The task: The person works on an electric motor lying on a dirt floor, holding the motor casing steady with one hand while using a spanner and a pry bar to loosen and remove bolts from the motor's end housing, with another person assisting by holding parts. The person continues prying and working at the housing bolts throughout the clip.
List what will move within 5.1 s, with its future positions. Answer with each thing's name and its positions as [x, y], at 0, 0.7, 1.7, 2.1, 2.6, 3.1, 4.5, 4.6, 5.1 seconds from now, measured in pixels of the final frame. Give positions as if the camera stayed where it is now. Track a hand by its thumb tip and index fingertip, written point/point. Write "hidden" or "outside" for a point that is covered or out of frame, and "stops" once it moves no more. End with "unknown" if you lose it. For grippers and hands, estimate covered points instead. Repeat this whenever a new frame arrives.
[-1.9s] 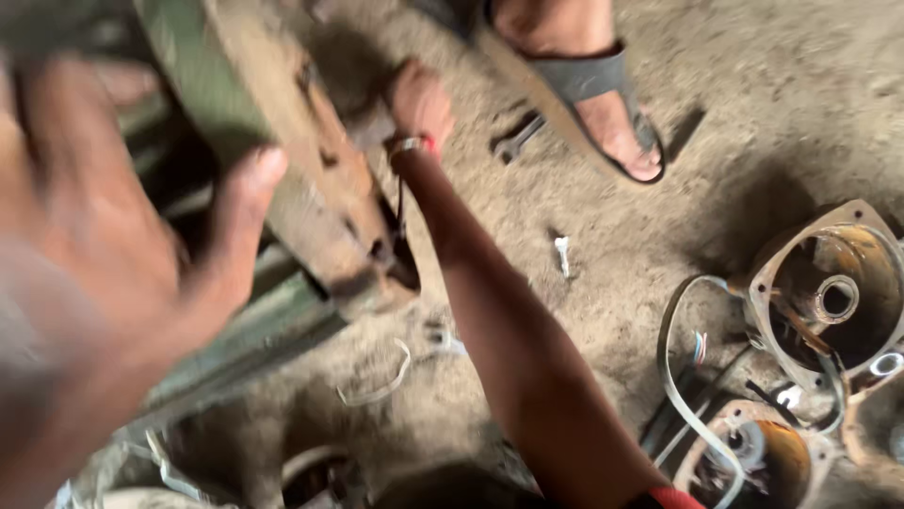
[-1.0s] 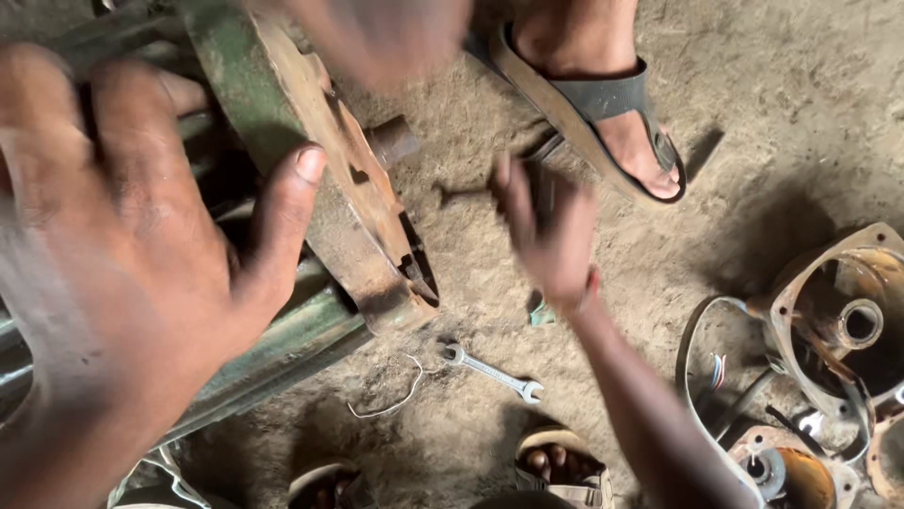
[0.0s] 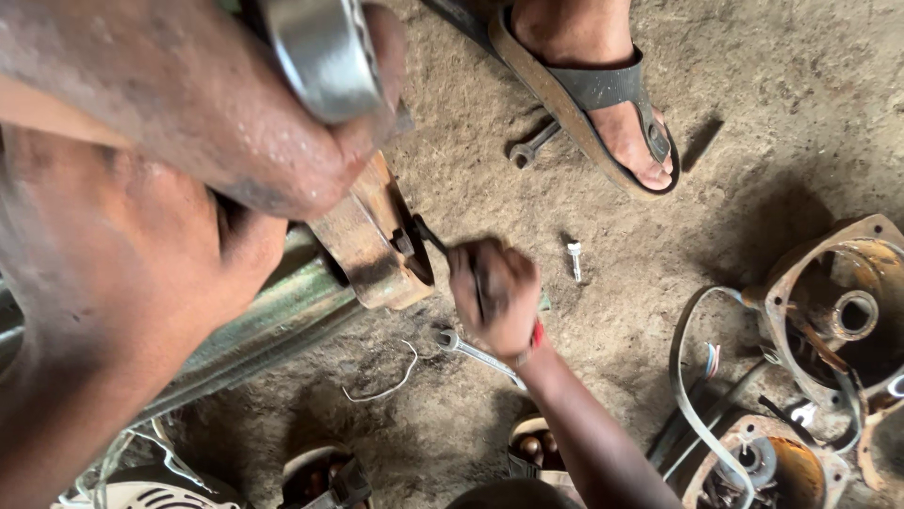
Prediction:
long dark open-ended spanner: [455, 260] [445, 165] [537, 290] [573, 339] [734, 458] outside hidden hidden hidden
left hand: [318, 164]/[221, 88] [262, 188]/[168, 145] [261, 182]/[170, 191] [242, 151]/[162, 134] [314, 95]/outside [355, 101]/outside outside [255, 11]/outside [229, 121]/[135, 55]
right hand: [455, 262]/[456, 264] [448, 133]/[439, 156] [498, 292]/[494, 286] [597, 324]/[569, 318] [740, 468]/[701, 420] outside [529, 431]/[560, 452] [553, 354]/[580, 373] [596, 267]/[611, 285]

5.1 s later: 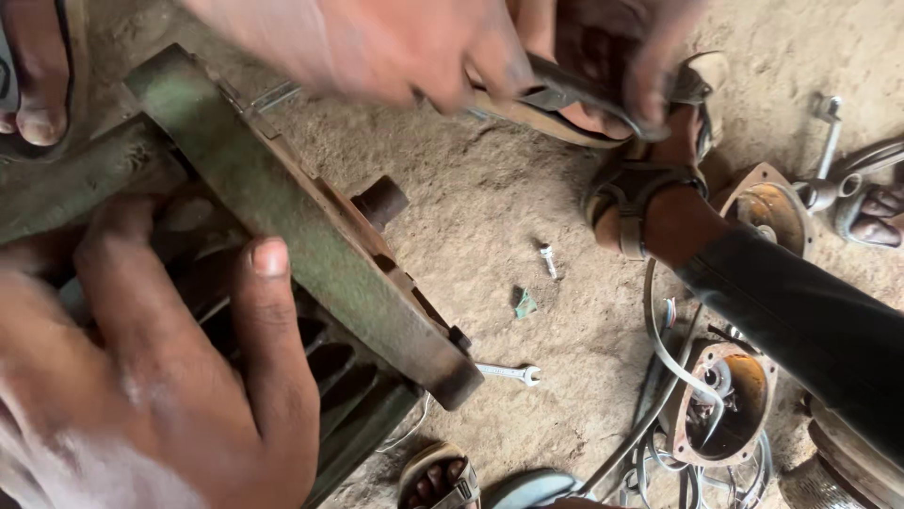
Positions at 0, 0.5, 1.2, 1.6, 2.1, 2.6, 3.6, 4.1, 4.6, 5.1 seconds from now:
long dark open-ended spanner: hidden [542, 307] [559, 372] [531, 370] [534, 383] [405, 152] [541, 392] [406, 175] [501, 163] [570, 384]
left hand: [266, 275]/[135, 233] [184, 228]/[73, 213] [216, 132]/[76, 91] [234, 126]/[46, 76] [239, 110]/[50, 70] [244, 99]/[24, 38] [249, 102]/[46, 47] [242, 113]/[69, 80] [249, 111]/[57, 41] [240, 110]/[50, 37]
right hand: [563, 267]/[577, 277] [529, 314]/[515, 316] [584, 382]/[584, 363] [564, 395]/[570, 369] [557, 397]/[548, 391] [358, 22]/[372, 35] [570, 398]/[554, 391] [340, 89]/[362, 76] [532, 69]/[525, 123] [621, 407]/[582, 366]

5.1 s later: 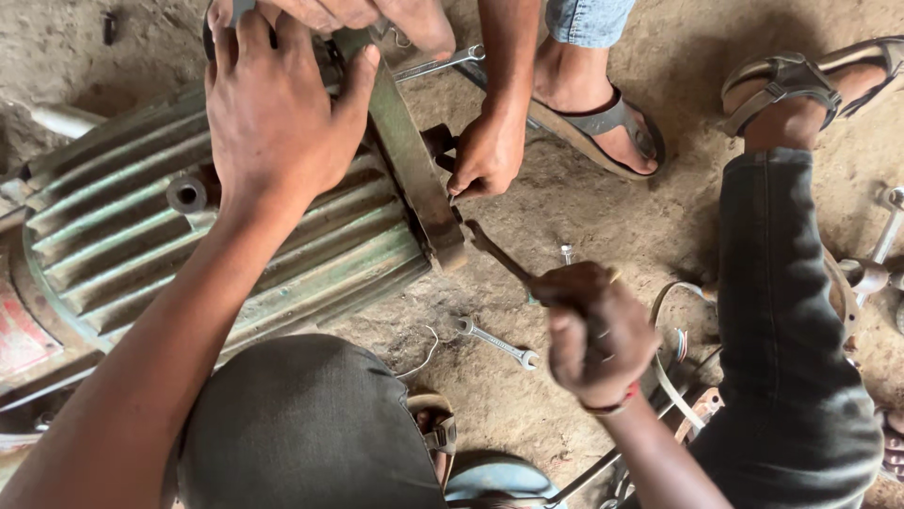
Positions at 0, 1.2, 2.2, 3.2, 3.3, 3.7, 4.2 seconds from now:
long dark open-ended spanner: [528, 280] hidden [518, 296] [501, 259] [485, 326] [566, 334] [610, 309]
left hand: [367, 58]/[291, 3] [378, 56]/[304, 28] [364, 47]/[274, 10] [359, 53]/[274, 9] [361, 47]/outside [354, 48]/outside [353, 47]/[273, 5]
right hand: [556, 291]/[546, 281] [451, 105]/[462, 104] [521, 306]/[535, 291] [497, 245]/[488, 237] [498, 307]/[486, 321] [563, 327]/[583, 348] [625, 344]/[641, 320]

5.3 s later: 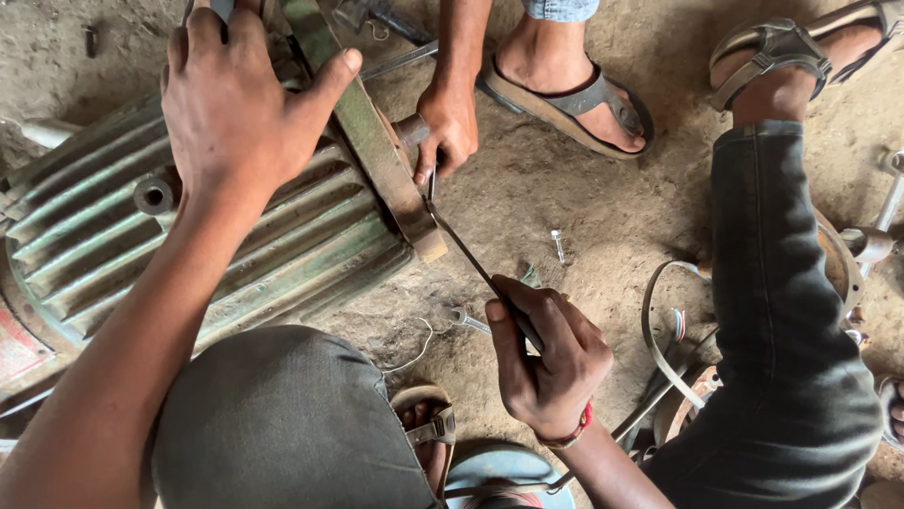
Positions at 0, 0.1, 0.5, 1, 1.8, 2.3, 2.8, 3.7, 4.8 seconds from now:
long dark open-ended spanner: [490, 281] [493, 282] [471, 214] [480, 242] [491, 274] [454, 130] [485, 214] [533, 344] [532, 355]
left hand: [351, 66]/[250, 13] [351, 63]/[250, 11] [352, 59]/[247, 3] [356, 61]/[253, 11] [359, 50]/outside [354, 57]/[238, 12] [345, 56]/outside [181, 18]/[168, 65] [85, 157]/[48, 143]
right hand: [499, 292]/[502, 274] [503, 295]/[502, 276] [474, 205]/[478, 217] unknown

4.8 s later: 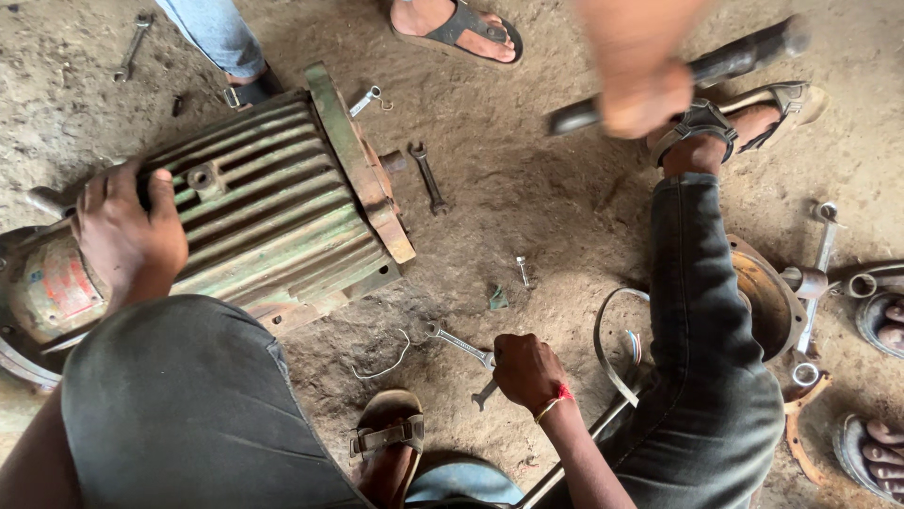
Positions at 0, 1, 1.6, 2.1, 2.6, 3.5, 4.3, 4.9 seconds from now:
long dark open-ended spanner: [503, 376] [500, 376] [501, 374] [502, 375] [502, 375] [503, 375] [506, 371] [511, 321]
left hand: [161, 178]/[138, 167] [148, 187]/[137, 174] [150, 188]/[136, 172] [149, 187]/[135, 172] [150, 184]/[130, 171] [146, 194]/[133, 180] [153, 190]/[138, 176] [164, 130]/[101, 104]

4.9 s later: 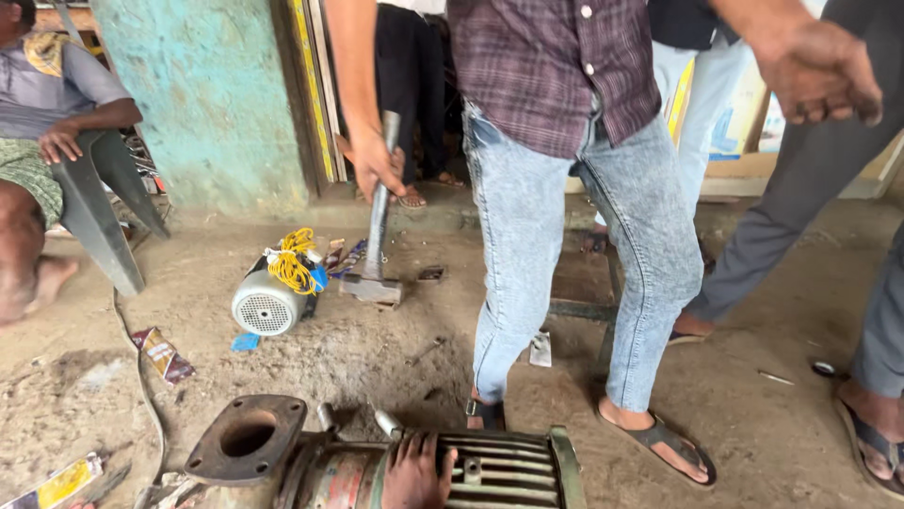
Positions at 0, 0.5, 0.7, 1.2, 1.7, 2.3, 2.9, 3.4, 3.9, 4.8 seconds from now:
left hand: [462, 440]/[438, 410] [486, 457]/[465, 432] [530, 472]/[509, 444] [539, 484]/[518, 451] [540, 486]/[521, 455] [538, 487]/[519, 456] [535, 489]/[518, 455] [537, 486]/[519, 456] [536, 487]/[519, 458] [506, 493]/[499, 461]

